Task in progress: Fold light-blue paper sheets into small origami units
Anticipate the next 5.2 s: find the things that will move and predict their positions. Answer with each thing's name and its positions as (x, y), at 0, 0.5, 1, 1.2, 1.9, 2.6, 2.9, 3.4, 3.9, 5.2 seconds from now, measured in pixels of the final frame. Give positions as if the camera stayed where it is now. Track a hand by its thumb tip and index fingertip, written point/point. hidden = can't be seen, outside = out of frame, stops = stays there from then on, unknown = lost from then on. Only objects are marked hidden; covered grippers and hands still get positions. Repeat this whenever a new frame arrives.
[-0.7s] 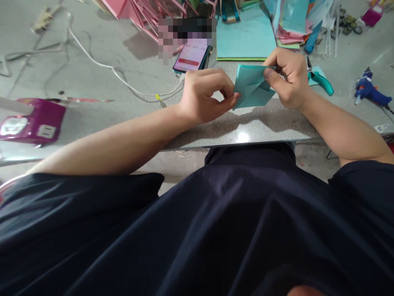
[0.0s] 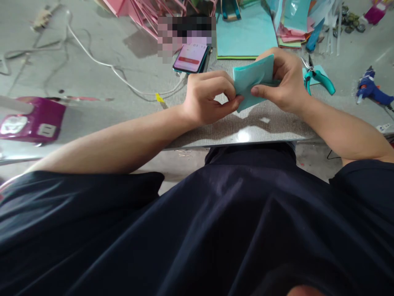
folded light-blue paper: (252, 82) (255, 92) (255, 90) (256, 90) (254, 91) (252, 94) (253, 88) (252, 97) (252, 97) (249, 94)
left hand: (243, 113)/(226, 103) (243, 112)/(227, 105) (238, 111)/(231, 90) (242, 104)/(231, 88) (243, 117)/(239, 77) (228, 93)/(233, 91) (227, 91)/(218, 84) (234, 115)/(233, 107) (222, 108)/(222, 100) (241, 107)/(241, 95)
right hand: (248, 98)/(256, 72) (251, 81)/(258, 85) (263, 87)/(263, 79) (242, 106)/(252, 80) (253, 95)/(249, 93) (257, 98)/(253, 100) (269, 98)/(255, 94) (262, 105)/(256, 104) (284, 104)/(270, 98) (263, 95)/(251, 97)

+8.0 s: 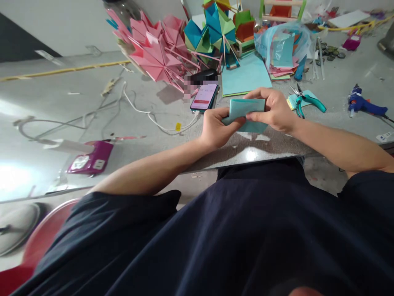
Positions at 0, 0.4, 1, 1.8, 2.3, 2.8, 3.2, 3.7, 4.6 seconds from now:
folded light-blue paper: (247, 113) (248, 116) (248, 102) (245, 102) (246, 107) stops
left hand: (243, 120)/(234, 125) (244, 125)/(237, 128) (235, 109)/(226, 101) (234, 110)/(221, 102) (233, 118)/(224, 108) (235, 125)/(230, 112) (238, 121)/(231, 115) (233, 118)/(224, 110) (235, 111)/(231, 109)
right hand: (239, 119)/(243, 106) (237, 118)/(251, 114) (239, 104)/(250, 89) (247, 105)/(258, 101) (252, 109)/(248, 101) (247, 113)/(248, 107) (247, 118)/(244, 100) (249, 116)/(249, 107) (243, 111)/(250, 108)

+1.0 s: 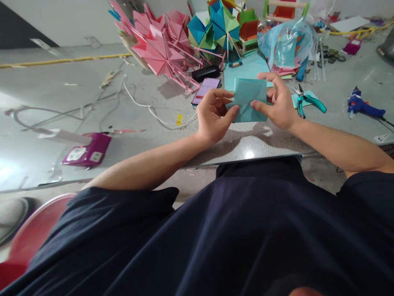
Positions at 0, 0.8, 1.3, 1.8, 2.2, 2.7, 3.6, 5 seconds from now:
left hand: (237, 106)/(229, 98) (236, 107)/(223, 100) (235, 115)/(226, 105) (237, 122)/(233, 109) (240, 119)/(233, 112) (235, 115)/(226, 107) (237, 108)/(232, 107) (242, 108)/(225, 96)
right hand: (241, 102)/(252, 88) (249, 103)/(260, 99) (254, 106)/(251, 99) (250, 110)/(250, 106) (249, 115)/(246, 98) (251, 114)/(251, 105) (245, 109)/(251, 106) (246, 104)/(253, 105)

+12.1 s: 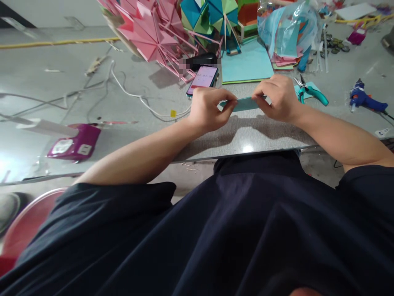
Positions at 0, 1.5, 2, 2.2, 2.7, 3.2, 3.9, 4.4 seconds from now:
folded light-blue paper: (246, 104) (244, 97) (242, 105) (242, 108) (239, 110) (239, 110) (239, 116) (240, 120)
left hand: (233, 104)/(235, 106) (236, 109)/(242, 108) (243, 111)/(234, 106) (244, 115)/(238, 107) (240, 113)/(231, 106) (239, 113)/(234, 102) (235, 111)/(237, 98) (231, 112)/(237, 107)
right hand: (247, 97)/(248, 103) (255, 102)/(253, 82) (249, 107)/(240, 90) (244, 108)/(240, 94) (249, 110)/(236, 97) (244, 111)/(240, 100) (249, 107)/(243, 107) (248, 110)/(245, 109)

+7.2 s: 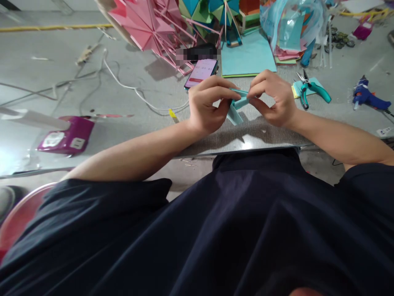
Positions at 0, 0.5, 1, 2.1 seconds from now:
folded light-blue paper: (237, 104) (238, 106) (238, 106) (239, 95)
left hand: (232, 94)/(237, 100) (235, 91)/(237, 105) (236, 93)/(237, 105) (239, 108)/(235, 101)

